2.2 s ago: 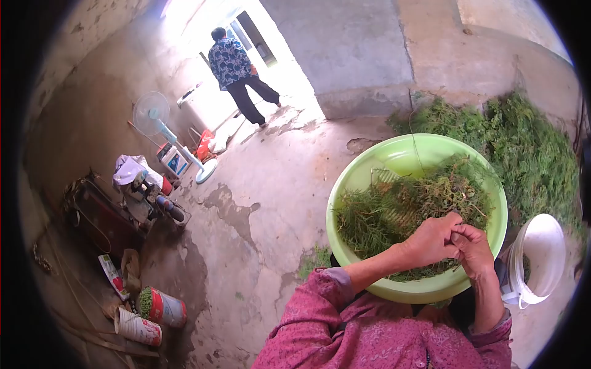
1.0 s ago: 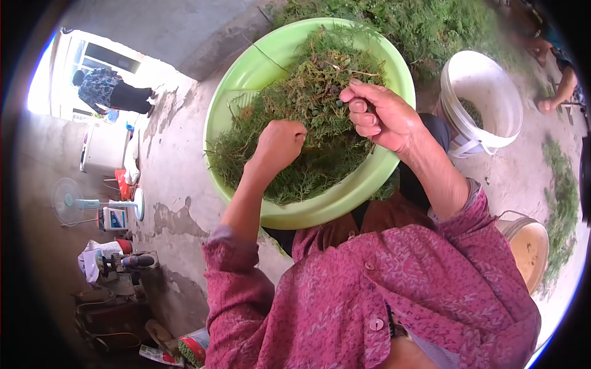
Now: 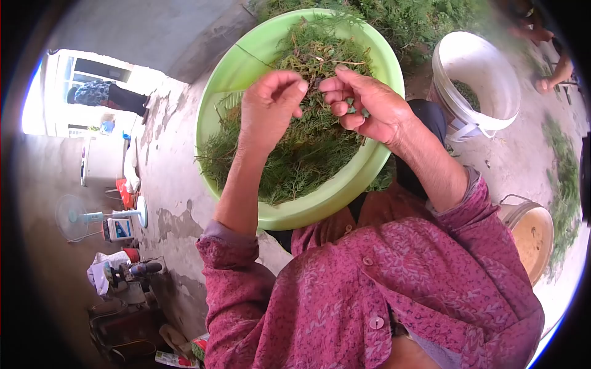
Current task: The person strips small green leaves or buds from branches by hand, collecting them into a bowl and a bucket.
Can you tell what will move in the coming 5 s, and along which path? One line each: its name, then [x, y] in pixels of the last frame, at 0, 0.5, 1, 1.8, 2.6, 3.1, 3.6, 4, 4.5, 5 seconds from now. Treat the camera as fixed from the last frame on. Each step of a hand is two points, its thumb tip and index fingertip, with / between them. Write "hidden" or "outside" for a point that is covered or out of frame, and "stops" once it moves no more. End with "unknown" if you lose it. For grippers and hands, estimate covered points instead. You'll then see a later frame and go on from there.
small cypress sprig with pale green buds: hidden hidden [308, 128] [305, 132] [313, 133] [319, 149] [270, 121] [293, 117] [304, 134] [305, 131]
left hand: [308, 89]/[307, 84] [355, 139]/[357, 129] [293, 131]/[297, 123] [288, 131]/[296, 122] [307, 135]/[313, 124] [315, 152]/[320, 150] [254, 119]/[258, 116] [278, 117]/[281, 113] [300, 125]/[304, 127] [295, 113]/[299, 116]
right hand: [340, 67]/[327, 90] [346, 63]/[331, 84] [339, 70]/[329, 88] [313, 118]/[315, 123] [307, 136]/[316, 139] [310, 141]/[315, 137] [314, 114]/[314, 115] [316, 114]/[314, 112] [307, 138]/[307, 117] [324, 121]/[316, 118]

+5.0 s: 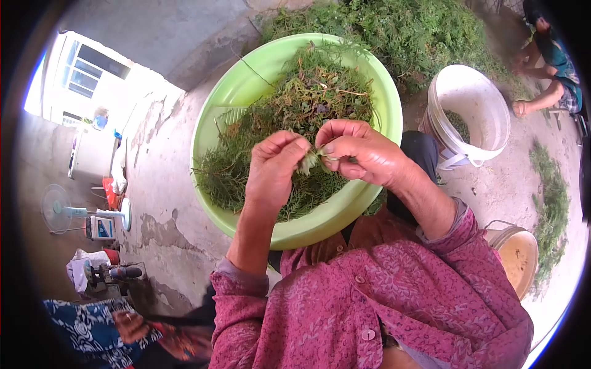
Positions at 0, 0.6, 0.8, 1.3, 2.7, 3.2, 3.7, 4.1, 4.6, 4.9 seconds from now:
small cypress sprig with pale green buds: [311, 159] [316, 138] [321, 144] [328, 139] [354, 99] hidden hidden hidden hidden hidden
left hand: [303, 140]/[307, 143] [311, 124]/[312, 122] [316, 126]/[317, 127] [320, 122]/[321, 124] [328, 100]/[332, 97] [268, 160]/[272, 156] [264, 218]/[261, 198] [181, 247]/[182, 237] [236, 229]/[220, 218] [244, 226]/[230, 214]
right hand: [330, 151]/[323, 147] [318, 141]/[317, 146] [328, 138]/[328, 143] [334, 130]/[333, 135] [345, 120]/[336, 131] [525, 91]/[520, 81] [479, 123]/[477, 115] [453, 91]/[445, 83] [408, 112]/[399, 121] [434, 119]/[421, 123]

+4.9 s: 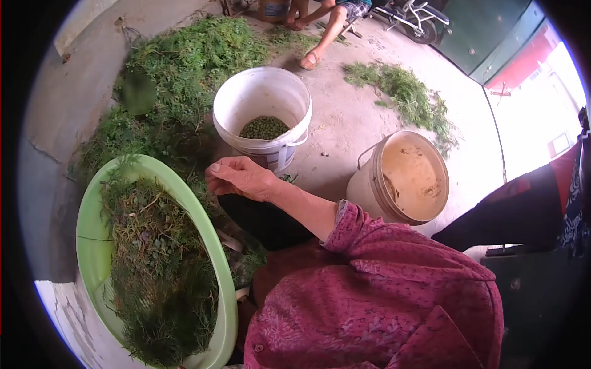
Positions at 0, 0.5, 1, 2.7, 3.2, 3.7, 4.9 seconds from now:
left hand: [196, 362]/[182, 362] [195, 364]/[182, 363] [183, 367]/[182, 358] unknown
right hand: [214, 165]/[211, 176] [213, 177]/[212, 183] [214, 182]/[209, 183] unknown

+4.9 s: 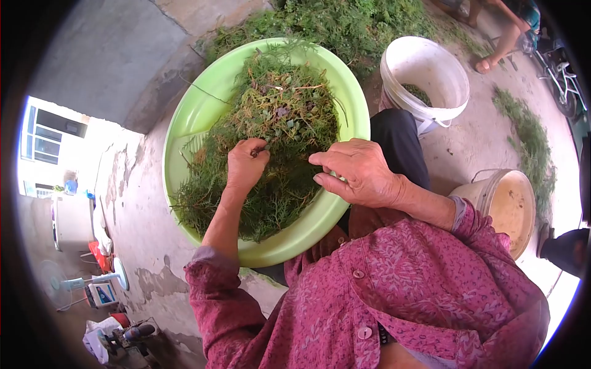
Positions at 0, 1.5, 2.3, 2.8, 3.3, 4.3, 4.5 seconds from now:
handful of round green buds: hidden hidden [272, 127] [300, 117] [345, 136] hidden hidden
left hand: [265, 152]/[262, 144] [272, 139]/[272, 129] [273, 129]/[274, 122] [304, 126]/[302, 109] [321, 172]/[328, 163] [311, 175]/[315, 166] [278, 143]/[282, 133]
right hand: [323, 179]/[318, 161] [328, 179]/[327, 164] [322, 176]/[322, 156] [321, 102]/[300, 127] [336, 109]/[320, 124] [335, 110]/[323, 125] [327, 115]/[310, 126]

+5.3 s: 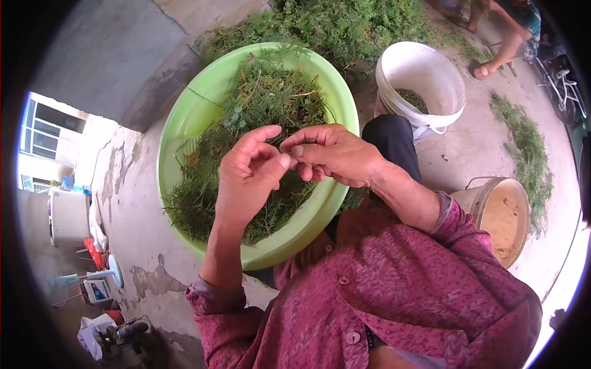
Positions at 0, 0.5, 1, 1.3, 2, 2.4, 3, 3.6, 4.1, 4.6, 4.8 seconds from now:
leafy cypress sprig with bud cluster: hidden hidden [251, 165] [251, 165] [249, 164] [237, 140] [252, 155] [242, 156] [261, 150] [234, 149] [231, 151]
handful of round green buds: hidden hidden [306, 149] [309, 148] [307, 153] [306, 150] [301, 147] [296, 143] [298, 148] [300, 153] [300, 168]
left hand: [287, 156]/[283, 136] [296, 157]/[295, 160] [246, 191]/[237, 178] [251, 172]/[244, 165] [241, 176]/[240, 170] [239, 159]/[239, 157] [264, 173]/[263, 170] [247, 169]/[246, 168] [269, 166]/[270, 166] [239, 161]/[241, 160] [237, 161]/[241, 162]
right hand: [295, 152]/[286, 154] [294, 174]/[282, 166] [303, 127]/[289, 142] [305, 128]/[291, 143] [301, 134]/[289, 148] [301, 133]/[288, 141] [270, 156]/[274, 160] [288, 126]/[286, 129] [273, 167]/[276, 163] [285, 142]/[281, 147] [282, 160]/[272, 162]

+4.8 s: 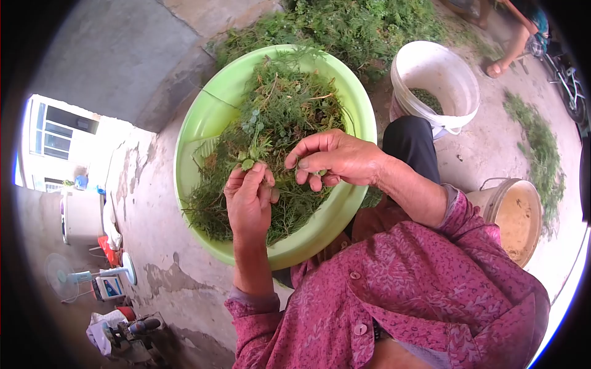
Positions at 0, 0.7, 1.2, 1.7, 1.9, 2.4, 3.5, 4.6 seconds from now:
leafy cypress sprig with bud cluster: [253, 157] [264, 159] [271, 161] [278, 165] [281, 167] [280, 163] [256, 178] hidden
handful of round green buds: [319, 172] [325, 155] [330, 142] [331, 138] [331, 136] [312, 158] [344, 141] hidden
left hand: [257, 165]/[261, 166] [269, 167]/[277, 161] [280, 175]/[280, 179] [292, 182]/[289, 187] [289, 182]/[286, 190] [294, 179]/[294, 184] [261, 195]/[262, 198] [306, 212]/[312, 200]
right hand: [302, 164]/[292, 166] [302, 183]/[294, 184] [312, 126]/[307, 133] [294, 174]/[301, 174] [309, 132]/[309, 137] [293, 178]/[285, 153] [348, 137]/[340, 128] [398, 86]/[394, 90]

